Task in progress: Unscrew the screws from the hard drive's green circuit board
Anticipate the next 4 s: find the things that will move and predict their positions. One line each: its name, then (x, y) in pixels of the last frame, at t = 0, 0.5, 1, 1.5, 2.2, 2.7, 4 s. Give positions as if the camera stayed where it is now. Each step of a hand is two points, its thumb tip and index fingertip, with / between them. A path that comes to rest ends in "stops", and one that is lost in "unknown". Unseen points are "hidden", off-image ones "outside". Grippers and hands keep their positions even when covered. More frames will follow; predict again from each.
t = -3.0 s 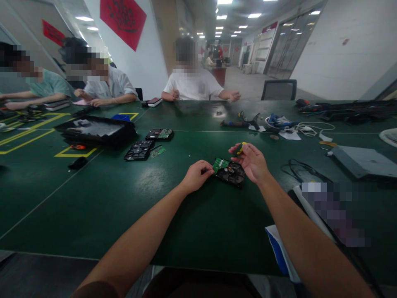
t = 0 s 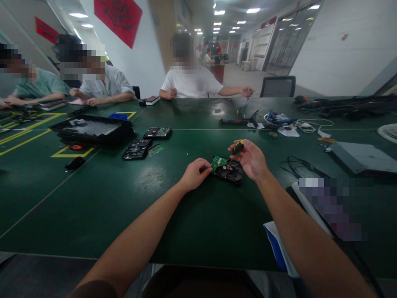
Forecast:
black and yellow screwdriver: (237, 149) (238, 149) (237, 148) (238, 148) (237, 148) (239, 148) (250, 173)
right hand: (245, 140)/(237, 142) (244, 141)/(239, 140) (245, 140)/(239, 140) (247, 139)/(241, 138) (245, 140)/(240, 139) (246, 138)/(239, 139) (239, 152)/(242, 162)

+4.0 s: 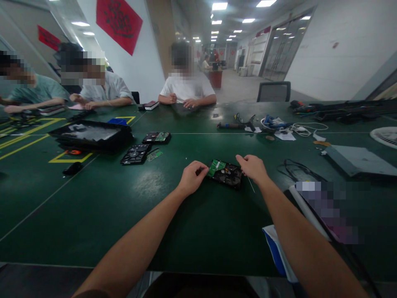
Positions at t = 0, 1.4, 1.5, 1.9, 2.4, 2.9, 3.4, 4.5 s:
black and yellow screwdriver: (248, 177) (245, 177) (244, 176) (242, 172) (234, 167) (239, 151) (239, 151) (234, 150)
hard drive with green circuit board: (225, 174) (219, 170) (219, 170) (220, 169) (214, 166) stops
left hand: (207, 169)/(208, 169) (202, 175)/(205, 157) (202, 175)/(205, 158) (216, 183)/(211, 163) (214, 181)/(211, 162) (214, 180)/(216, 171) stops
right hand: (237, 156)/(240, 166) (237, 156)/(239, 165) (238, 155)/(239, 163) (238, 151)/(238, 158) (231, 152)/(230, 160) (233, 153)/(237, 138) (232, 154)/(242, 139) (230, 156)/(237, 138)

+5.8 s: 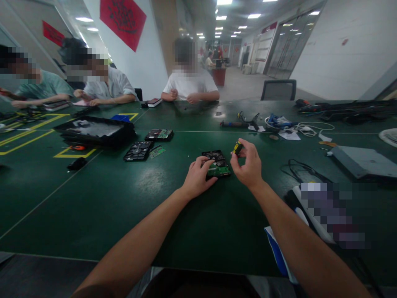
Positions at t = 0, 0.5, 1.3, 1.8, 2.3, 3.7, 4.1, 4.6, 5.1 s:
black and yellow screwdriver: (236, 150) (237, 149) (238, 150) (239, 149) (239, 151) (243, 153) stops
left hand: (215, 177)/(216, 161) (215, 178)/(215, 165) (216, 178)/(215, 169) stops
right hand: (234, 155)/(238, 140) (235, 155)/(241, 139) (235, 155)/(240, 138) (237, 153)/(240, 137) (240, 146)/(239, 141) (251, 140)/(239, 148) (248, 142)/(242, 149) (248, 141)/(237, 149) (253, 139)/(242, 152)

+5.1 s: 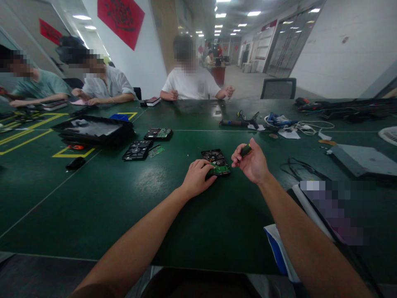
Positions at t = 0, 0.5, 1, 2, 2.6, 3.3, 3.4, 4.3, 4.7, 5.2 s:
left hand: (215, 177)/(215, 169) (215, 176)/(215, 169) (215, 177)/(215, 168) (215, 177)/(215, 169) (215, 177)/(215, 168) (216, 175)/(215, 168) (216, 175)/(214, 165) (215, 177)/(210, 162) stops
right hand: (252, 137)/(242, 151) (249, 141)/(241, 148) (246, 140)/(235, 150) (253, 137)/(234, 148) (244, 141)/(236, 152) (246, 140)/(239, 149) (246, 139)/(238, 150) (244, 141)/(235, 148) (246, 140)/(239, 150) (244, 142)/(234, 148)

